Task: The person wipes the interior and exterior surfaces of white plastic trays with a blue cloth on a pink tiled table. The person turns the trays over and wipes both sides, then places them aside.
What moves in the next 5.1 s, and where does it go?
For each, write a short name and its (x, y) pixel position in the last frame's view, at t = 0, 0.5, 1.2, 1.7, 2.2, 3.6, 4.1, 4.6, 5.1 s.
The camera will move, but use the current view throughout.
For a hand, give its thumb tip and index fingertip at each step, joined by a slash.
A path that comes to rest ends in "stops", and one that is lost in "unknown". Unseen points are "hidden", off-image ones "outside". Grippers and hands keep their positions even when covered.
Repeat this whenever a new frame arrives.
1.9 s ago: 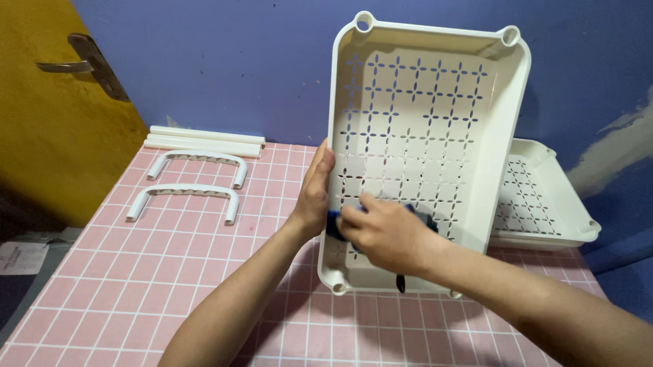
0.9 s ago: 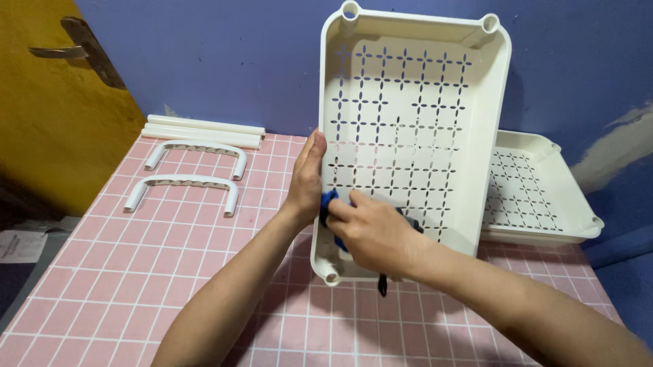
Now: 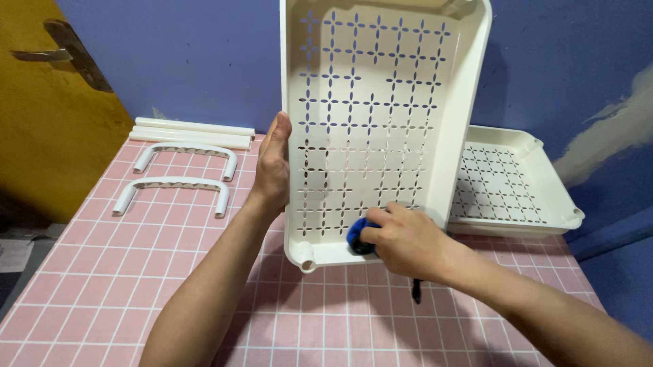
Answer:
white perforated plastic tray: (371, 127) (387, 135) (373, 150) (376, 158) (372, 163) (388, 176) (389, 175) (385, 177) (381, 168)
blue and black cloth: (363, 236) (363, 130) (346, 144) (319, 201) (422, 106) (337, 125) (348, 83) (357, 149) (349, 217)
left hand: (282, 114)/(315, 116) (297, 114)/(328, 116) (284, 138)/(310, 123) (290, 142)/(317, 136) (289, 149)/(315, 141) (305, 151)/(332, 153) (309, 154)/(328, 139) (306, 159)/(327, 147) (296, 151)/(323, 147)
right hand: (380, 244)/(363, 239) (363, 130)/(363, 115) (362, 156)/(350, 134) (326, 221)/(310, 198) (423, 99)/(434, 91) (325, 123)/(326, 101) (346, 94)/(331, 53) (332, 99)/(326, 65) (331, 207)/(311, 175)

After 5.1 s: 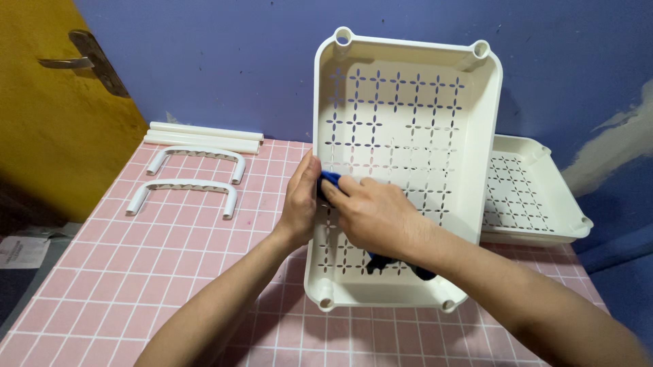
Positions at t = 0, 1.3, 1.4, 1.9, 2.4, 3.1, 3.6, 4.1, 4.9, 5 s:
white perforated plastic tray: (396, 175) (394, 135) (397, 137) (373, 133) (426, 111) (445, 143) (429, 169) (428, 163) (429, 158) (423, 155)
blue and black cloth: (362, 224) (393, 304) (353, 295) (425, 270) (406, 253) (376, 245) (449, 154) (363, 193) (412, 215) (427, 217)
left hand: (311, 157)/(337, 153) (305, 143)/(329, 122) (306, 143)/(327, 118) (281, 123)/(311, 126) (286, 172)/(313, 145) (300, 138)/(328, 138) (303, 139)/(332, 139) (295, 134)/(325, 139) (285, 126)/(319, 141) (276, 122)/(312, 137)
right hand: (344, 214)/(325, 182) (366, 293)/(352, 259) (349, 302)/(336, 261) (408, 266)/(408, 260) (389, 242)/(394, 245) (369, 230)/(371, 196) (453, 144)/(477, 122) (321, 183)/(310, 159) (369, 235)/(342, 226) (389, 231)/(358, 222)

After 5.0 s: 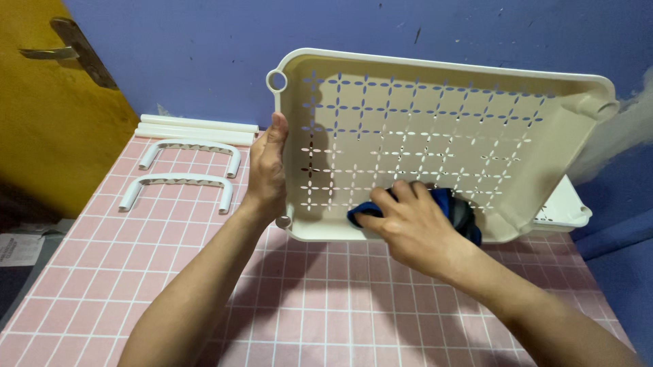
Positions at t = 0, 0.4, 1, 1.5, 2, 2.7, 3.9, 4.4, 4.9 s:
white perforated plastic tray: (426, 148) (444, 149) (449, 159) (414, 147) (425, 134) (378, 139) (363, 113) (380, 138) (403, 157)
blue and black cloth: (428, 211) (403, 213) (401, 216) (464, 229) (303, 250) (430, 246) (370, 262) (398, 216) (353, 229)
left hand: (274, 113)/(312, 129) (285, 114)/(322, 129) (285, 115)/(324, 132) (273, 116)/(309, 129) (276, 95)/(316, 112) (234, 92)/(274, 110) (321, 155)/(323, 143) (315, 142)/(319, 128) (331, 154)/(318, 124)
right hand: (390, 225)/(359, 217) (357, 226)/(335, 211) (339, 235)/(314, 219) (404, 236)/(374, 213) (307, 274)/(312, 210) (449, 237)/(443, 223) (383, 270)/(380, 239) (408, 180)/(418, 148) (352, 236)/(336, 200)

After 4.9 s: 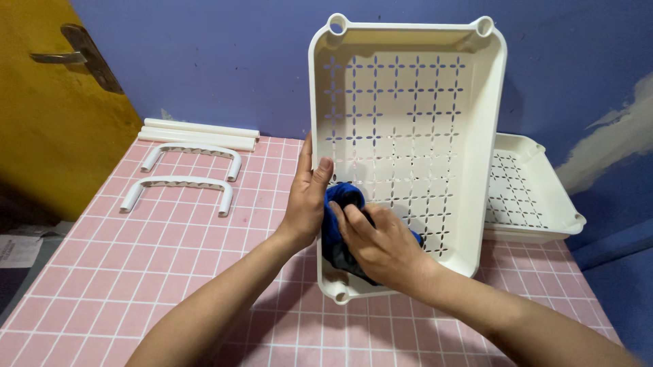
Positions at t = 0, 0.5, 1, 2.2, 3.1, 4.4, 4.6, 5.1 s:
white perforated plastic tray: (398, 161) (393, 164) (395, 170) (401, 172) (400, 200) (394, 207) (395, 203) (387, 197)
blue and black cloth: (349, 232) (376, 161) (402, 122) (345, 163) (370, 147) (393, 114) (399, 111) (349, 158)
left hand: (326, 158)/(315, 129) (321, 160)/(311, 127) (324, 165)/(314, 130) (321, 168)/(315, 133) (334, 190)/(324, 154) (339, 193)/(332, 157) (333, 186)/(329, 153) (322, 180)/(322, 151)
right hand: (348, 239)/(332, 203) (375, 170)/(372, 140) (411, 114)/(402, 78) (348, 159)/(328, 126) (377, 139)/(372, 94) (409, 79)/(410, 69) (411, 100)/(421, 73) (342, 182)/(327, 145)

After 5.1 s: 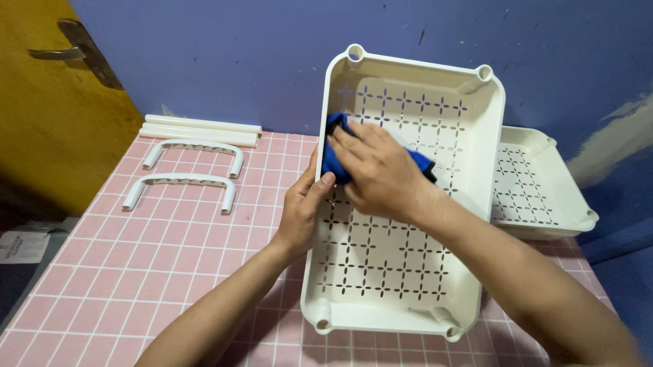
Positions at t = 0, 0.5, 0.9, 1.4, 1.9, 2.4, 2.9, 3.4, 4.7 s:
white perforated plastic tray: (396, 196) (391, 176) (385, 166) (390, 156) (395, 142) (411, 134) (402, 135) (410, 131) (377, 115)
blue and black cloth: (357, 155) (363, 268) (402, 265) (392, 141) (365, 249) (383, 255) (389, 271) (399, 260) (421, 263)
left hand: (329, 178)/(328, 148) (319, 166)/(318, 139) (315, 161)/(305, 128) (317, 158)/(307, 118) (323, 148)/(308, 106) (333, 142)/(321, 101) (327, 145)/(314, 104) (330, 142)/(318, 99) (286, 116)/(293, 86)
right hand: (349, 180)/(334, 141) (358, 295)/(323, 284) (419, 289)/(394, 284) (403, 141)/(393, 102) (373, 258)/(362, 254) (336, 290)/(316, 254) (379, 311)/(354, 297) (347, 283)/(334, 264) (402, 260)/(395, 227)

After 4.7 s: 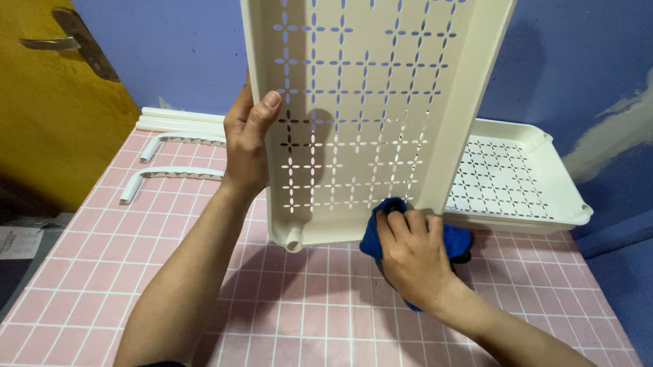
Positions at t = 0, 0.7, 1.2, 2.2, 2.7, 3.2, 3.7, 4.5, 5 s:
white perforated plastic tray: (362, 97) (353, 109) (351, 114) (362, 133) (367, 138) (372, 138) (376, 151) (373, 144) (372, 143)
blue and black cloth: (408, 245) (419, 247) (416, 257) (377, 220) (385, 133) (370, 156) (359, 116) (348, 225) (384, 150)
left hand: (273, 96)/(282, 69) (268, 103)/(278, 82) (272, 110)/(278, 86) (288, 122)/(299, 103) (296, 135)/(295, 100) (292, 136)/(292, 104) (308, 150)/(300, 115) (292, 133)/(303, 113) (293, 138)/(295, 108)
right hand: (390, 243)/(383, 210) (389, 258)/(394, 215) (409, 258)/(389, 242) (341, 250)/(324, 221) (395, 96)/(394, 67) (370, 140)/(359, 108) (355, 86)/(349, 46) (339, 258)/(314, 256) (379, 132)/(352, 120)

